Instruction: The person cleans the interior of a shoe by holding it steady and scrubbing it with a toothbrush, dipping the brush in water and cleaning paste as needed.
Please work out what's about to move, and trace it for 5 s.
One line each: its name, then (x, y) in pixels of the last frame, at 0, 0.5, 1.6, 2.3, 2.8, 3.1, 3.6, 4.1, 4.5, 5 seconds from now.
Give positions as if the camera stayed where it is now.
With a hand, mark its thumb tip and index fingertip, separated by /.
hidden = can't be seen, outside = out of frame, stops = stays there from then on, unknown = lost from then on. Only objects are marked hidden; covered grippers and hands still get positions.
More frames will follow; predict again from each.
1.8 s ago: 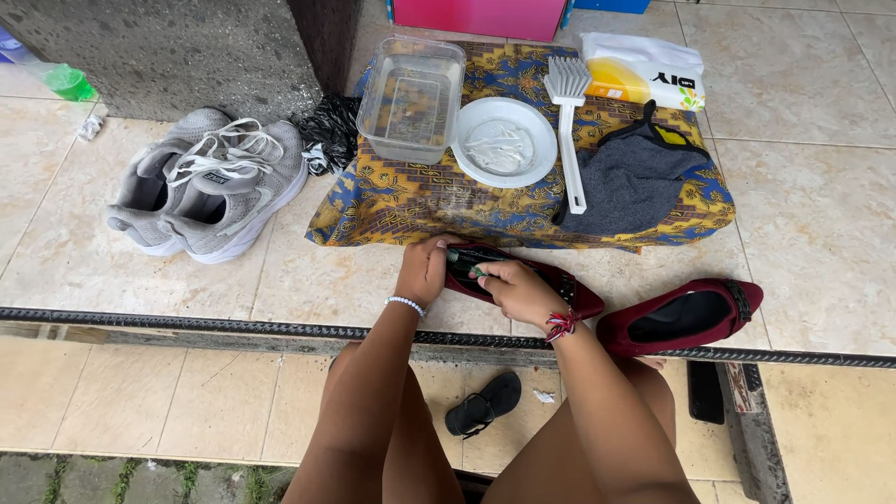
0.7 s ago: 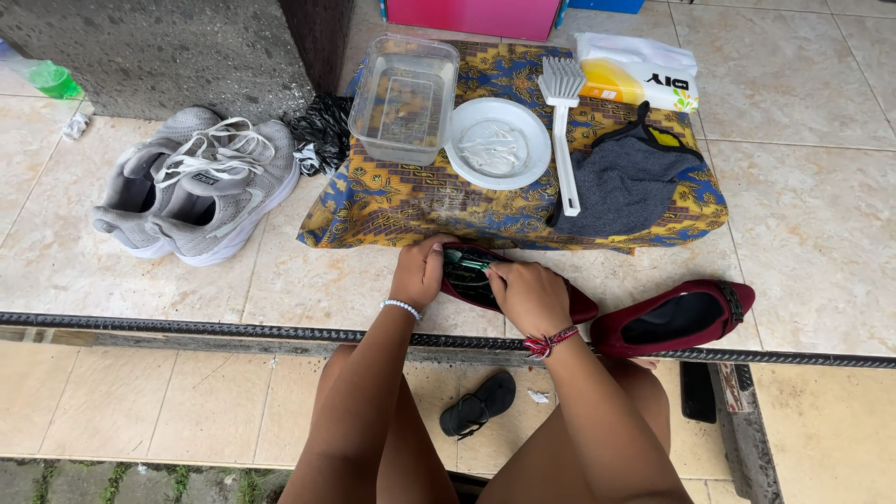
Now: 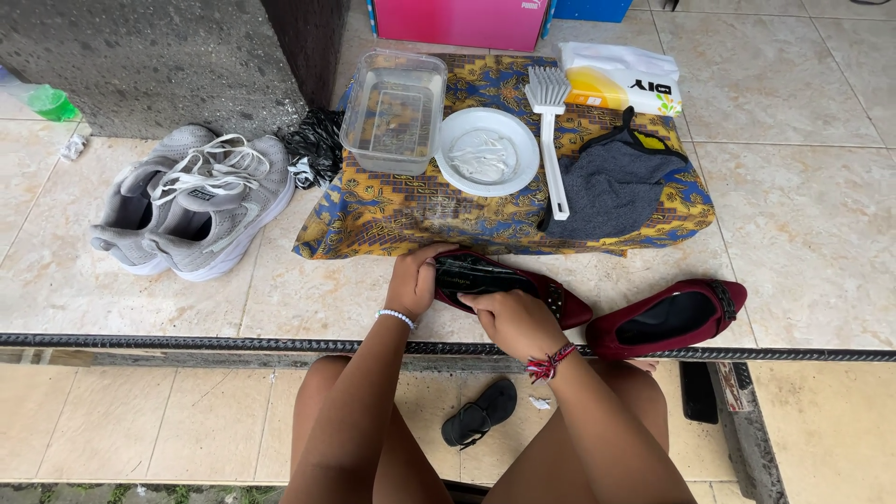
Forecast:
green toothbrush: (488, 272) (496, 271) (499, 315) (483, 318) (469, 304) (461, 295) (481, 300) (481, 296) (495, 280) hidden
left hand: (430, 261)/(458, 244) (473, 332)/(462, 238) (472, 330)/(464, 243) (470, 333)/(461, 243) (473, 312)/(457, 245) stops
right hand: (485, 306)/(465, 299) (509, 285)/(504, 261) (514, 320)/(503, 313) (502, 321)/(486, 318) (478, 324)/(465, 321) (464, 295)/(457, 293) (502, 311)/(487, 305) (495, 312)/(482, 302) (509, 293)/(496, 283) (481, 308)/(467, 302)

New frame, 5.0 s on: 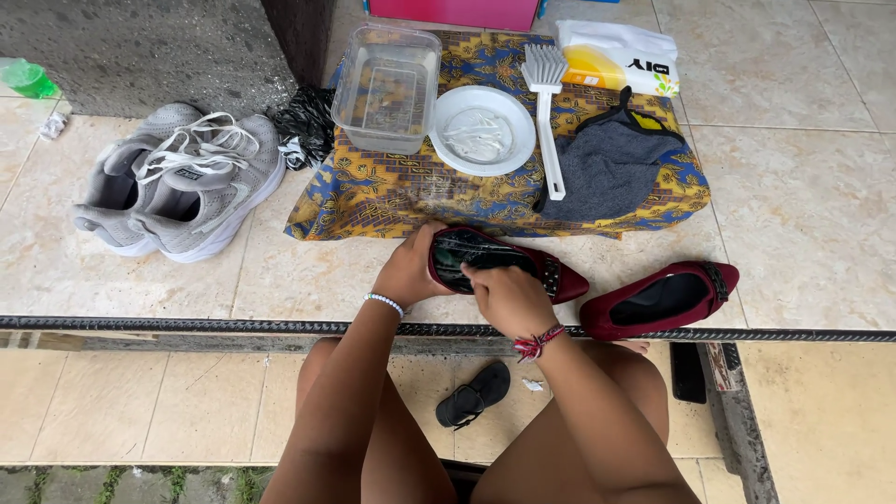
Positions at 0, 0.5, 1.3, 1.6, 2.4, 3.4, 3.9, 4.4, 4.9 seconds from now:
green toothbrush: hidden hidden (519, 259) (523, 261) (476, 279) (466, 255) (478, 259) (491, 263) (503, 267)
right hand: (478, 286)/(463, 281) (463, 289)/(449, 289) (526, 281)/(512, 279) (539, 284)/(523, 269) (492, 294)/(475, 285) (483, 270)/(468, 269) (468, 282)/(452, 280) (475, 269)/(461, 269) (531, 284)/(511, 263)

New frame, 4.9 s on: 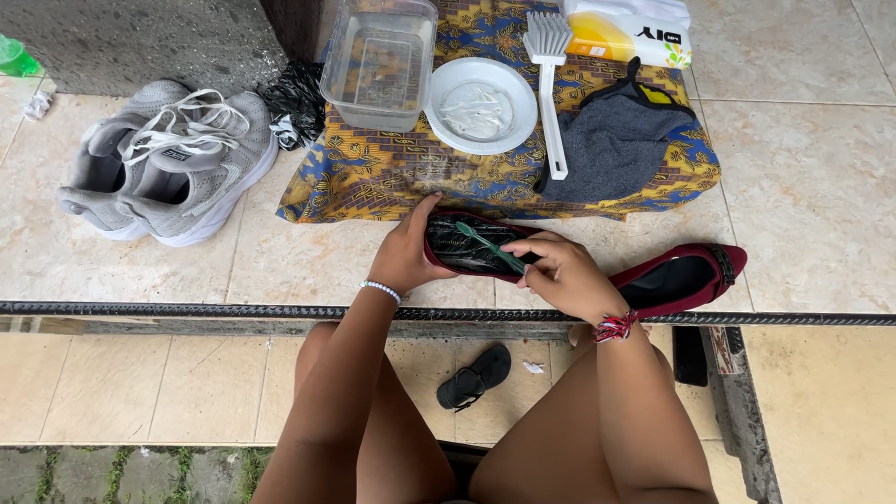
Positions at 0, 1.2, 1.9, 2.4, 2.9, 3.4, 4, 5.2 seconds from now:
maroon pointed flat shoe: (500, 248) (500, 247) (500, 248) (490, 249) (489, 247) (482, 243) (480, 244) (472, 247)
green toothbrush: (501, 253) (467, 242) (499, 246) (499, 239) (481, 237) (491, 242) (503, 249) hidden
left hand: (464, 267)/(438, 197) (449, 260)/(466, 238) (474, 253)/(492, 237) (480, 258)/(498, 222) (462, 241)/(467, 233) (511, 245)/(511, 219) (491, 262)/(511, 263) (484, 262)/(503, 252)
right hand: (530, 271)/(510, 249) (547, 285)/(547, 234) (541, 274)/(529, 219) (537, 274)/(524, 216) (535, 274)/(522, 215) (531, 274)/(521, 217) (523, 272)/(517, 215) (517, 269)/(504, 212)

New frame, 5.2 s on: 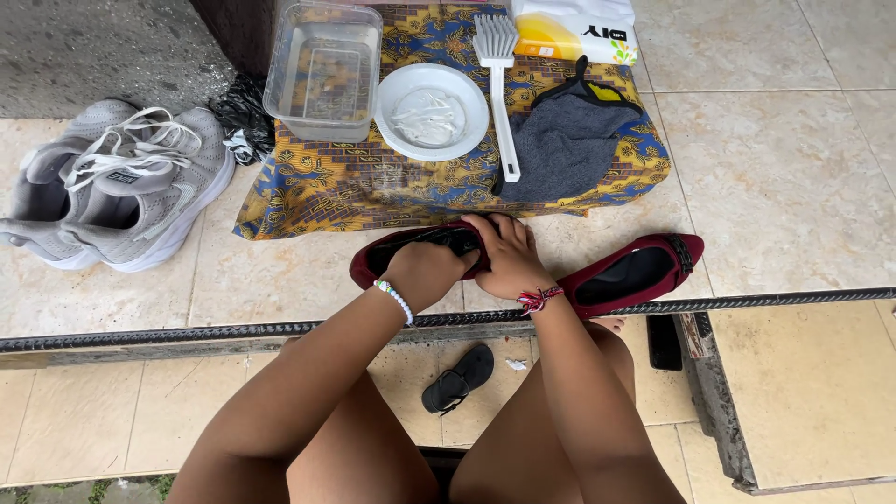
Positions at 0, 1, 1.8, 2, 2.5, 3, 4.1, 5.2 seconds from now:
maroon pointed flat shoe: (435, 253) (436, 254) (433, 250) (431, 251) (437, 252) (439, 252) (405, 272) (402, 271)
green toothbrush: hidden (445, 254) (445, 258) (437, 257) (483, 266) (523, 253) (456, 237) (471, 229)
left hand: (448, 269)/(467, 257) (410, 266)/(425, 252) (415, 274)/(419, 258) (420, 277)/(420, 270) (459, 282)/(466, 294) (468, 211)/(464, 227) (440, 232)/(438, 246) (450, 243)/(451, 245)
right hand: (481, 273)/(465, 217) (481, 274)/(467, 223) (483, 275)/(468, 220) (483, 278)/(477, 235) (477, 260)/(467, 273) (531, 268)/(521, 244) (470, 262)/(452, 229) (482, 263)/(475, 224)

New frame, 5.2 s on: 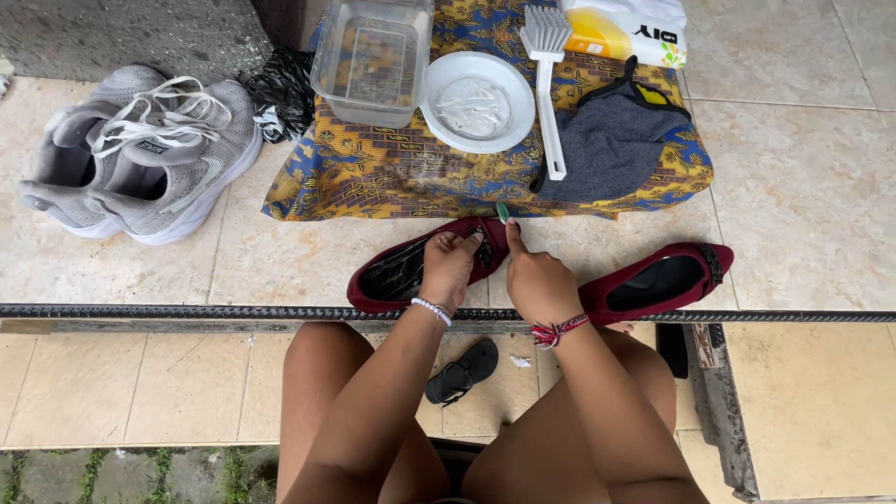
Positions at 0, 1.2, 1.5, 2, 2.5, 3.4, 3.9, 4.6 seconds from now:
maroon pointed flat shoe: (427, 263) (440, 253) stops
green toothbrush: (508, 227) (514, 260) (451, 147) (373, 82) (504, 263) (528, 259) (510, 264) (524, 257)
left hand: (477, 239)/(478, 241) (499, 270)/(469, 216) (499, 268)/(467, 216) (500, 267)/(467, 215) (498, 261)/(465, 217) (499, 254)/(469, 222) (492, 251)/(470, 217) (490, 250)/(470, 213)
right hand: (518, 263)/(512, 222) (523, 288)/(513, 244) (486, 191)/(467, 160) (414, 98)/(398, 97) (519, 279)/(507, 249) (527, 294)/(515, 257) (511, 305)/(494, 265) (525, 289)/(514, 249)

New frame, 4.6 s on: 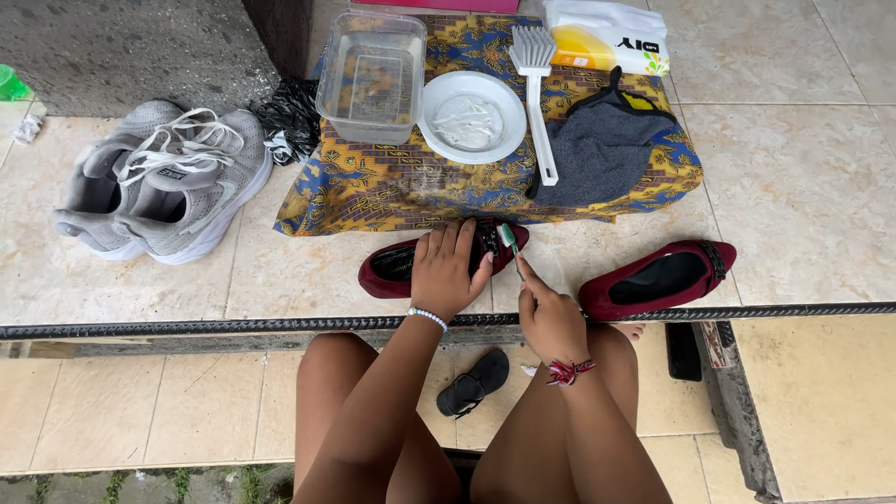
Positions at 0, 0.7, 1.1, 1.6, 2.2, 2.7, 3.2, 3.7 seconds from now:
green toothbrush: (518, 256) (572, 201) (554, 151) (541, 127) stops
white long-handled scrub brush: (535, 101) (535, 101) (535, 101) (536, 97) (556, 79) (562, 56) (405, 109) (408, 108)
right hand: (526, 291)/(514, 254) (583, 226)/(575, 200) (559, 186)/(570, 154) (538, 169)/(550, 145) (570, 144)/(578, 101) (576, 108)/(583, 65) (430, 146)/(418, 115) (435, 139)/(420, 112)

